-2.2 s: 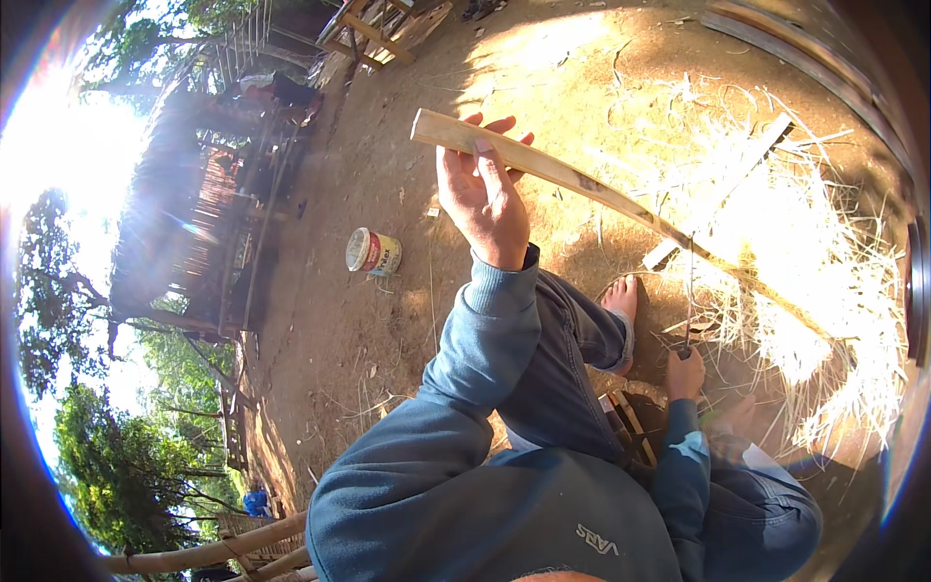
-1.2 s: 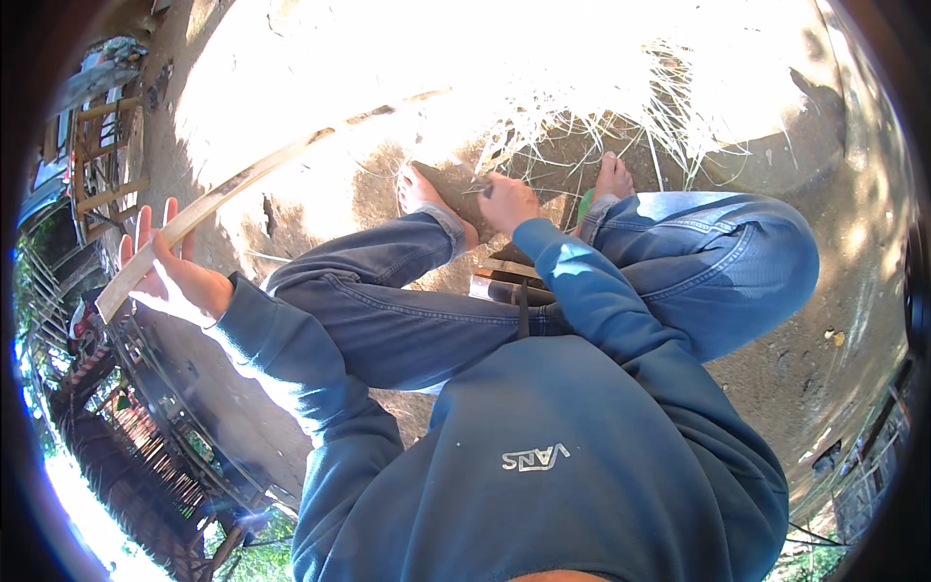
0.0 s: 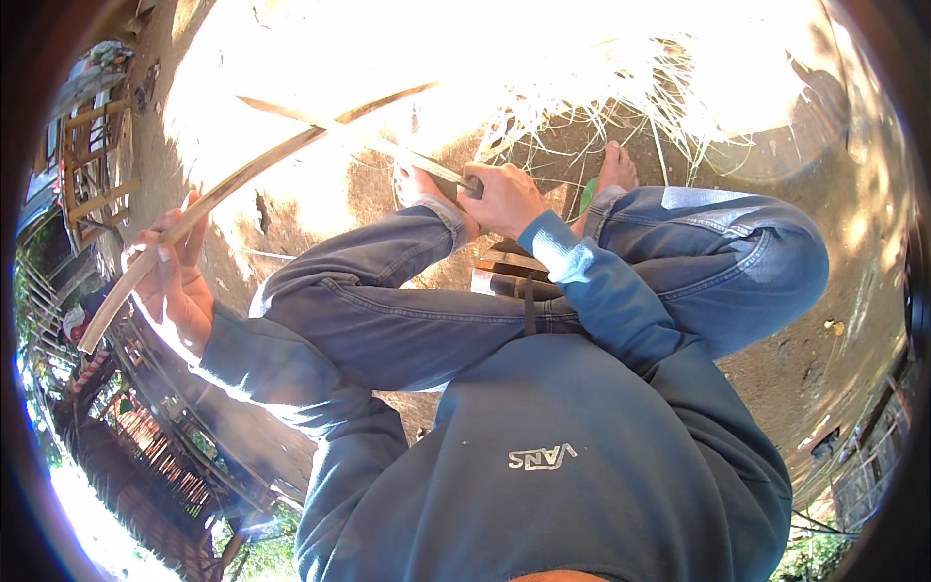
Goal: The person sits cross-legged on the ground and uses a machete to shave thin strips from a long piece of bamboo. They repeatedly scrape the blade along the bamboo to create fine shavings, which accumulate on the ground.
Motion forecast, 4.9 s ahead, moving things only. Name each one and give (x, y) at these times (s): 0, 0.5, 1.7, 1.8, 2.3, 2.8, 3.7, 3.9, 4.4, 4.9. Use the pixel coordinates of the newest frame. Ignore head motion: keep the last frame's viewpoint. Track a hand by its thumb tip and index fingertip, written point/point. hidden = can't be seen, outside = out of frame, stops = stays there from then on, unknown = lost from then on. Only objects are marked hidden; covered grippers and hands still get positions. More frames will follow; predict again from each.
long bamboo strip: (317, 131) (314, 132) (306, 160) (306, 159) (308, 161) (312, 154) (321, 143) stops
machete with dark handle: (378, 145) (488, 140) (366, 153) (340, 173) (383, 142) (515, 139) (399, 136) (386, 144) (455, 146) (386, 144)
left hand: (158, 247)/(156, 231) (109, 309)/(115, 267) (99, 325)/(141, 327) (96, 320)/(141, 326) (99, 315)/(146, 331) (99, 319)/(140, 315) (104, 322)/(128, 296) (105, 323)/(128, 298) (105, 332)/(134, 296) (116, 351)/(130, 297)
right hand: (468, 188)/(473, 178) (503, 176)/(512, 173) (445, 204)/(453, 195) (442, 210)/(449, 200) (462, 191)/(468, 185) (529, 164)/(533, 160) (463, 184)/(467, 176) (463, 190)/(466, 180) (487, 174)/(495, 172) (455, 193)/(462, 185)

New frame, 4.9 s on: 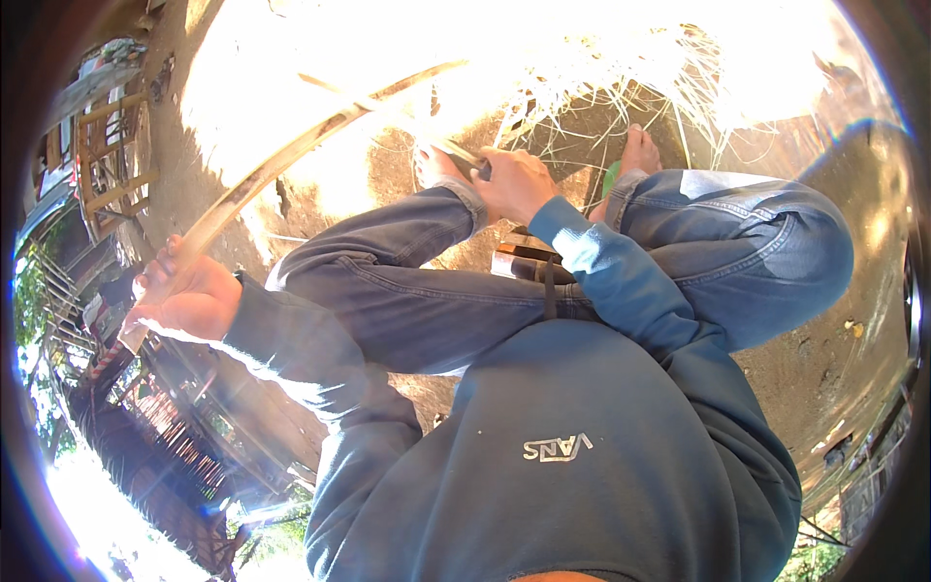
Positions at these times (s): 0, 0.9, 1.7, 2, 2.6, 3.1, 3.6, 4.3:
long bamboo strip: (336, 122) (334, 121) (333, 127) (335, 125) (338, 129) (328, 138) (324, 142) (337, 128)
machete with dark handle: (406, 124) (485, 128) (358, 166) (491, 133) (422, 145) (378, 152) (492, 128) (431, 136)
left hand: (128, 329)/(144, 275) (130, 321)/(144, 271) (129, 354)/(146, 303) (133, 361)/(149, 282) (137, 364)/(153, 290) (133, 363)/(151, 293) (135, 366)/(154, 298) (135, 349)/(155, 294)
right hand: (476, 174)/(484, 166) (522, 159)/(528, 156) (461, 185)/(471, 176) (508, 164)/(516, 162) (466, 184)/(476, 175) (469, 183)/(475, 172) (518, 159)/(519, 151) (481, 177)/(484, 164)

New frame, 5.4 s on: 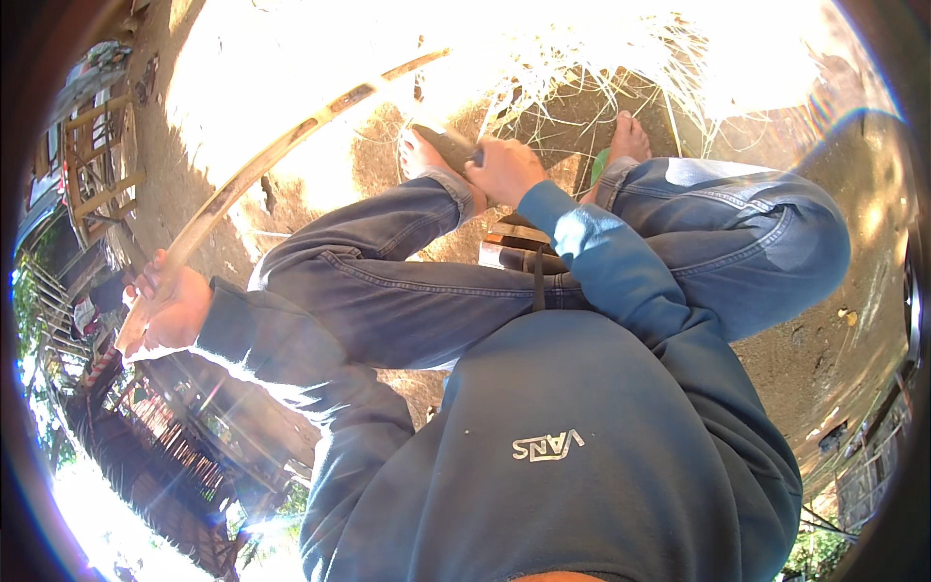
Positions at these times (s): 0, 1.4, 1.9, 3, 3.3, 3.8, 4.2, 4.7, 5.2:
machete with dark handle: (436, 134) (372, 128) (462, 123) (490, 101) (493, 101) (409, 130) (467, 122) (456, 128) (494, 114)
left hand: (128, 356)/(135, 291) (116, 344)/(130, 279) (111, 339)/(130, 276) (115, 300)/(129, 272) (115, 326)/(123, 268) (127, 339)/(125, 276) stops
right hand: (476, 164)/(484, 156) (460, 169)/(468, 161) (483, 154)/(489, 150) (522, 156)/(529, 153) (522, 157)/(529, 153) (461, 171)/(469, 162) (488, 156)/(497, 152) (491, 154)/(499, 153) (510, 149)/(520, 150)

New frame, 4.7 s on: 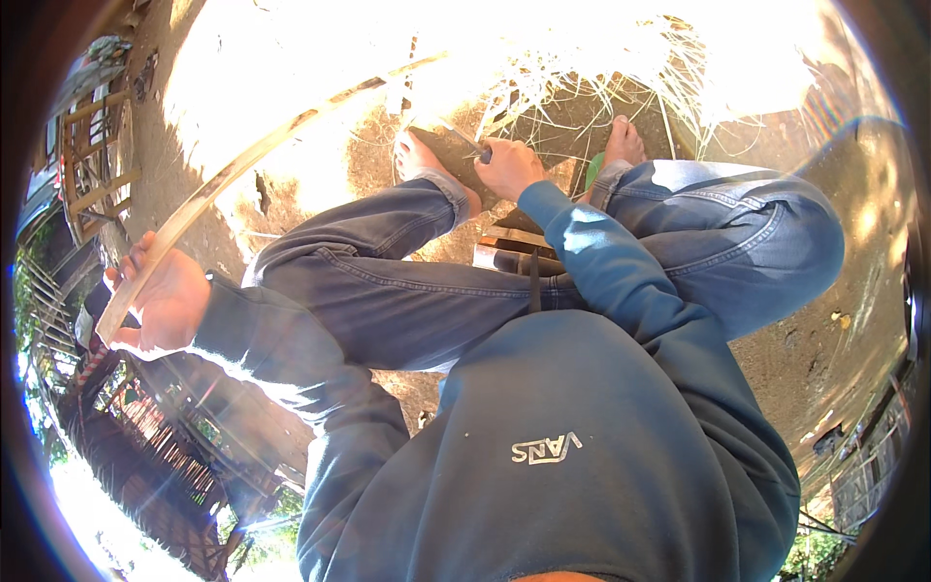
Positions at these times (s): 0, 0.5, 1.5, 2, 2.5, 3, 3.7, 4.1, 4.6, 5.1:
machete with dark handle: (451, 131) (488, 118) (350, 138) (444, 127) (504, 120) (497, 109) (391, 116) (467, 118) (511, 114) (504, 118)
left hand: (111, 344)/(115, 273) (114, 341)/(117, 269) (97, 317)/(121, 259) (98, 324)/(124, 262) (99, 318)/(123, 260) (103, 299)/(113, 252) (101, 302)/(113, 260) (104, 304)/(114, 263) (102, 310)/(116, 261) (102, 342)/(119, 281)
right hand: (486, 158)/(493, 157) (504, 153)/(513, 153) (446, 172)/(450, 162) (480, 157)/(484, 152) (512, 148)/(520, 145) (509, 146)/(517, 144) (460, 157)/(470, 152) (496, 141)/(499, 139) (519, 139)/(522, 139) (511, 145)/(519, 140)

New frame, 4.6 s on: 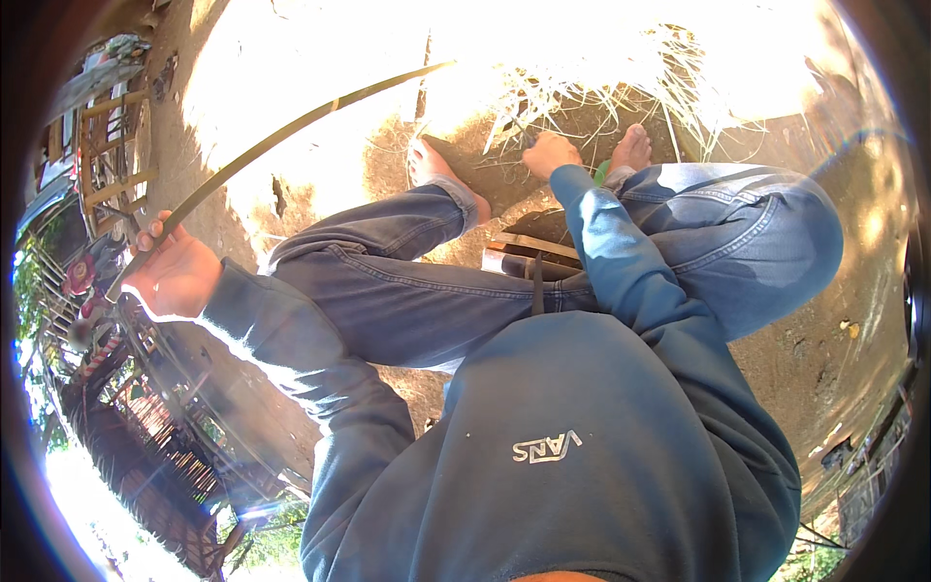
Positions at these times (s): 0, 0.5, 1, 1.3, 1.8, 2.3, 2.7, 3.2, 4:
long bamboo strip: (317, 113) (318, 125) (241, 188) (234, 201) (227, 200) (325, 133) (315, 137) (322, 136) (322, 129)
machete with dark handle: (516, 125) (509, 129) (482, 117) (476, 109) (487, 105) (387, 126) (419, 131) (459, 137) (498, 117)
left hand: (121, 295)/(138, 252) (119, 325)/(140, 271) (138, 316)/(154, 264) (140, 319)/(156, 266) (134, 331)/(143, 263) (126, 339)/(156, 278) (119, 350)/(155, 291) (118, 354)/(158, 305) (120, 350)/(143, 277)
right hand: (524, 149)/(528, 149) (517, 155)/(525, 150) (509, 160)/(519, 152) (517, 155)/(524, 145) (523, 156)/(535, 150) (462, 180)/(474, 173) (466, 175)/(476, 170) (485, 167)/(490, 156) (524, 162)/(529, 161)

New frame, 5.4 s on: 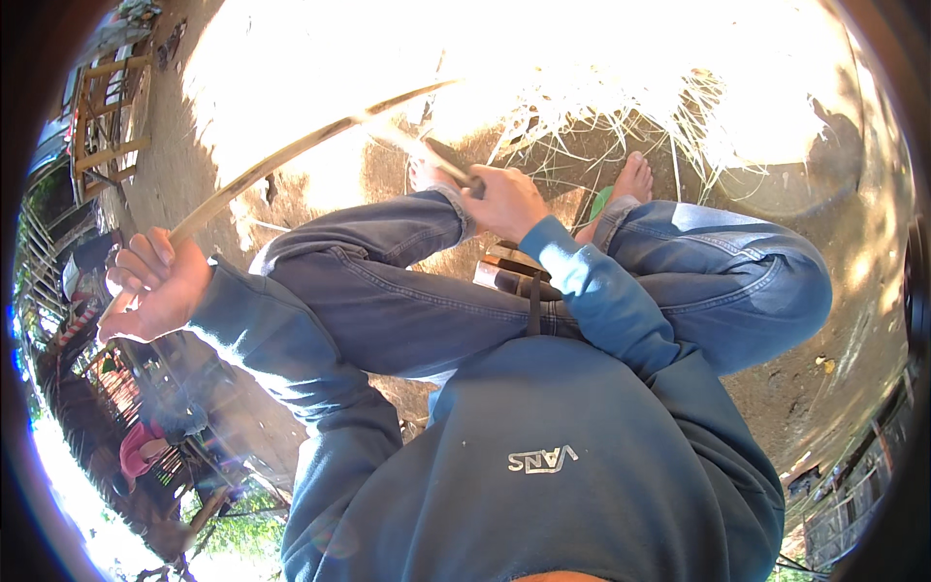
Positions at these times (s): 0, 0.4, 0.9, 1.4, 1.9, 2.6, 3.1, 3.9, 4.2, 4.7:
long bamboo strip: (326, 132) (330, 130) (319, 135) (313, 133) (318, 136) (321, 136) (311, 138) (289, 138) (302, 131) (321, 121)
machete with dark handle: (415, 147) (462, 147) (416, 144) (351, 151) (366, 144) (358, 155) (489, 151) (350, 167) (352, 163) (450, 160)
left hand: (102, 348)/(134, 289) (102, 352)/(133, 294) (99, 352)/(135, 279) (97, 358)/(139, 290) (99, 358)/(143, 293) (113, 345)/(141, 279) (123, 348)/(129, 269) (111, 309)/(128, 271) (111, 306)/(125, 271) (109, 293)/(122, 260)
right hand: (470, 193)/(477, 183) (496, 186)/(501, 179) (464, 192)/(475, 188) (451, 204)/(459, 199) (464, 198)/(469, 190) (448, 204)/(457, 197) (503, 183)/(514, 180) (444, 220)/(452, 210) (450, 213)/(458, 208) (486, 186)/(492, 179)

